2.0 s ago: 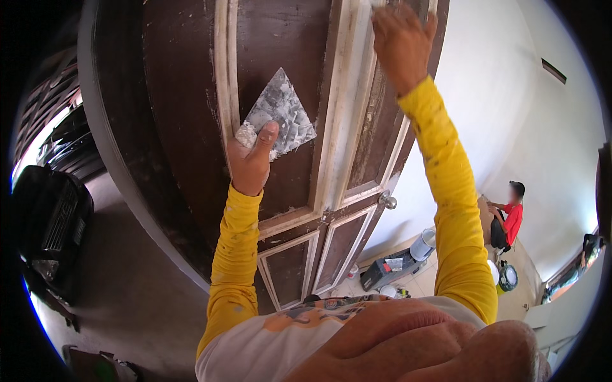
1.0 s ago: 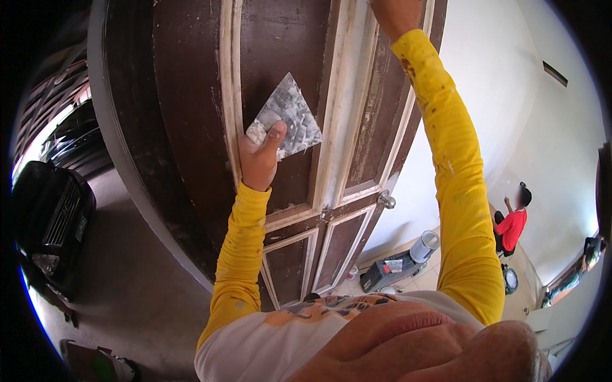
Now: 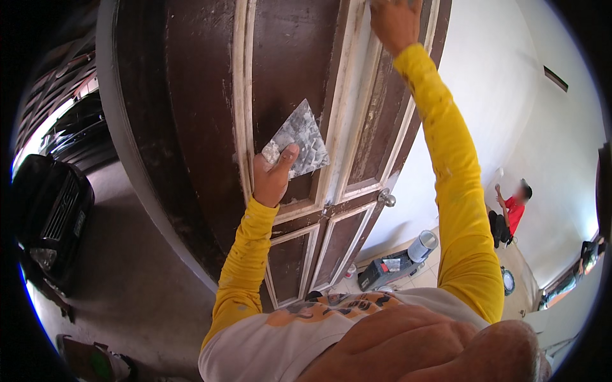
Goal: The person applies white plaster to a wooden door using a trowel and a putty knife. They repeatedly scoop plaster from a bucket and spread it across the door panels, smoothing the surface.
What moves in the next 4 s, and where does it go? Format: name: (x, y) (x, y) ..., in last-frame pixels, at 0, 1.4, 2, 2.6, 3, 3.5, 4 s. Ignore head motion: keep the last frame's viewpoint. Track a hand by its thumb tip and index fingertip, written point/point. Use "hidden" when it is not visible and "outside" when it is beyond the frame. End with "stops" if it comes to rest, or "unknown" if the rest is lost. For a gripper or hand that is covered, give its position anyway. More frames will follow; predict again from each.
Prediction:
wide plaster-stained scraper blade: (299, 143) (299, 142) (301, 102) (275, 72) (281, 110) (306, 135) (321, 168)
narrow metal putty knife: hidden (378, 29) (383, 11) outside (386, 1) (390, 15) hidden
left hand: (294, 148)/(297, 144) (297, 150)/(298, 145) (302, 104)/(303, 100) (279, 88)/(274, 92) (281, 129)/(282, 129) (306, 151)/(306, 151) (315, 178)/(315, 172)
right hand: (375, 6)/outside (378, 35)/(371, 25) (354, 128)/(340, 115) (384, 3)/outside (383, 7)/outside (397, 32)/(391, 23) outside

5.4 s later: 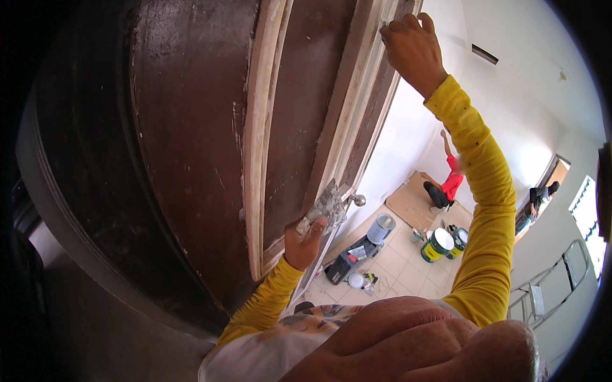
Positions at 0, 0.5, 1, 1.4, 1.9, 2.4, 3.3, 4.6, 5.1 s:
wide plaster-stained scraper blade: (325, 208) (325, 210) (324, 213) (322, 214) (310, 235) (315, 244) (352, 196) (358, 194) (343, 245)
narrow metal putty knife: (385, 27) (384, 21) (375, 80) (359, 135) (340, 191) (350, 247) (399, 187) (373, 193) (348, 257)
left hand: (323, 222)/(322, 218) (323, 225)/(321, 219) (321, 225)/(320, 222) (318, 227)/(317, 224) (310, 244)/(308, 240) (307, 240)/(313, 233) (344, 193)/(346, 188) (359, 201)/(352, 195) (339, 243)/(335, 242)
right hand: (393, 35)/(385, 31) (387, 37)/(387, 37) (383, 93)/(374, 84) (374, 91)/(374, 85) (344, 210)/(340, 199) (359, 253)/(355, 243) (408, 197)/(404, 193) (375, 200)/(369, 201) (346, 261)/(348, 262)

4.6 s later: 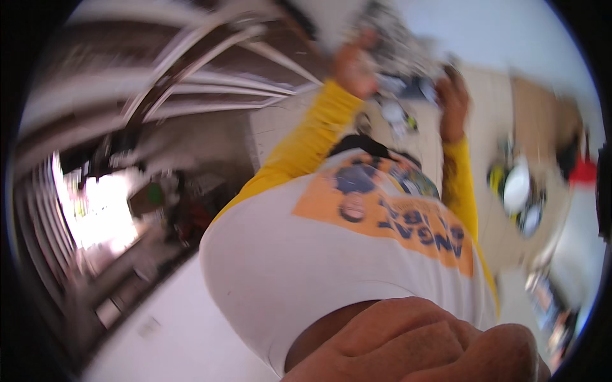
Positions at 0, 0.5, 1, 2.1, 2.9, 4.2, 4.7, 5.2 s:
wide plaster-stained scraper blade: (394, 43) (365, 92) (363, 90) (420, 67) (428, 98) (438, 96) stops
narrow metal putty knife: (449, 63) (412, 97) (410, 88) stops
wide dark steel scraper blade: (344, 116) (344, 116) (344, 116) hidden (463, 85) (458, 83) (460, 93) (460, 90)
left hand: (382, 57)/(379, 38) (356, 87)/(359, 79) (349, 88)/(355, 83) (414, 66)/(413, 61) (426, 90)/(431, 93) (432, 100)/(435, 101) (440, 99)/(441, 100) (439, 98)/(438, 96)
right hand: (445, 77)/(439, 67) (407, 100)/(412, 101) (404, 117)/(403, 119) (454, 93)/(451, 87) (457, 83)/(455, 80) (457, 89)/(455, 81) (459, 91)/(454, 91) (461, 100)/(464, 95)

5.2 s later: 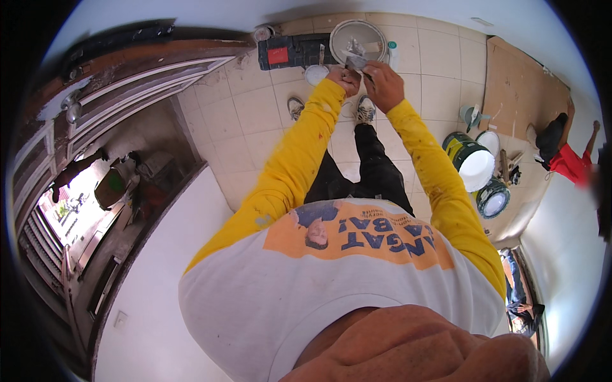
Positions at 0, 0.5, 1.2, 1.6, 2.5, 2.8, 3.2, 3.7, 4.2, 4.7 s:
wide plaster-stained scraper blade: (350, 65) (344, 64) (342, 58) (319, 63) outside (171, 2) (173, 20) (52, 123) (95, 181) (275, 84)
wide dark steel scraper blade: (358, 62) (373, 53) (365, 60) (379, 78) (324, 35) (250, 68) (250, 91) (133, 149) (168, 207) (374, 124)
left hand: (348, 68)/(345, 66) (338, 74)/(337, 76) (335, 41)/(324, 39) (303, 66)/(302, 58) unknown
right hand: (366, 74)/(369, 68) (378, 43)/(380, 39) (368, 66)/(365, 59) (384, 71)/(391, 77) (416, 17)/outside (354, 35)/outside (300, 89)/(275, 21) (111, 152)/(94, 95) (165, 231)/(136, 173) (402, 126)/(393, 112)

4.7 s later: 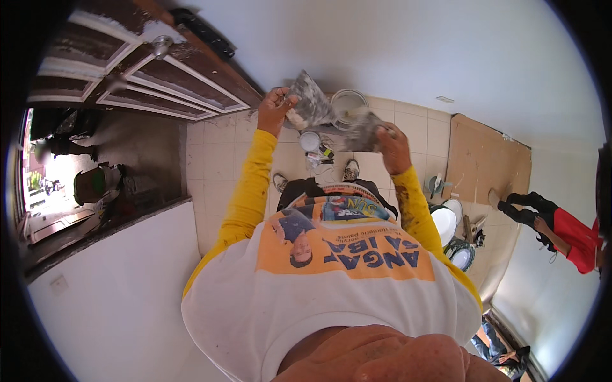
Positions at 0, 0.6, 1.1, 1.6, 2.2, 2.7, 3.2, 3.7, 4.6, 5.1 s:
wide plaster-stained scraper blade: (310, 100) (361, 135) (339, 129) (338, 137) (344, 131) (354, 101) (253, 113) (129, 125) (110, 112) (123, 92)
wide dark steel scraper blade: (362, 133) (395, 154) (386, 145) (364, 126) (367, 124) (377, 97) (324, 100) (216, 130) (137, 125) hidden
left hand: (292, 94)/(294, 92) (362, 116)/(361, 114) (339, 108)/(332, 110) (336, 110)/(329, 115) (350, 110)/(332, 113) (340, 92)/(351, 95) (229, 106)/(245, 95) (114, 140)/(119, 118) (121, 132)/(106, 115) (124, 105)/(123, 87)
right hand: (379, 131)/(374, 129) (405, 147)/(403, 151) (396, 141)/(394, 142) (368, 123)/(372, 119) (373, 120)/(370, 121) (382, 114)/(373, 107) (350, 110)/(338, 98) (222, 129)/(222, 110) (143, 117)/(137, 119) unknown

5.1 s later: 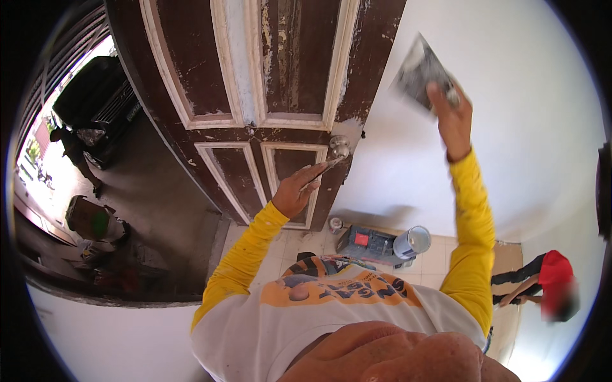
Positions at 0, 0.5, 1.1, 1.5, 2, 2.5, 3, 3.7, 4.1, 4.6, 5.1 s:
wide plaster-stained scraper blade: (323, 170) (315, 145) (316, 124) (327, 120) (332, 121) (326, 128) (322, 127) stops
wide dark steel scraper blade: (424, 74) outside outside outside outside outside (433, 8) outside (436, 3) (385, 7) outside
left hand: (319, 185)/(324, 165) (315, 154)/(315, 142) (315, 130)/(314, 120) (316, 113)/(322, 100) (325, 115)/(322, 100) (320, 124)/(316, 106) (317, 124)/(315, 109) stops
right hand: (429, 98)/(427, 77) (435, 10)/(403, 0) (432, 0)/outside outside outside outside (442, 28)/(424, 7) outside (455, 19)/(423, 2) (418, 19)/(388, 10) (407, 8)/outside

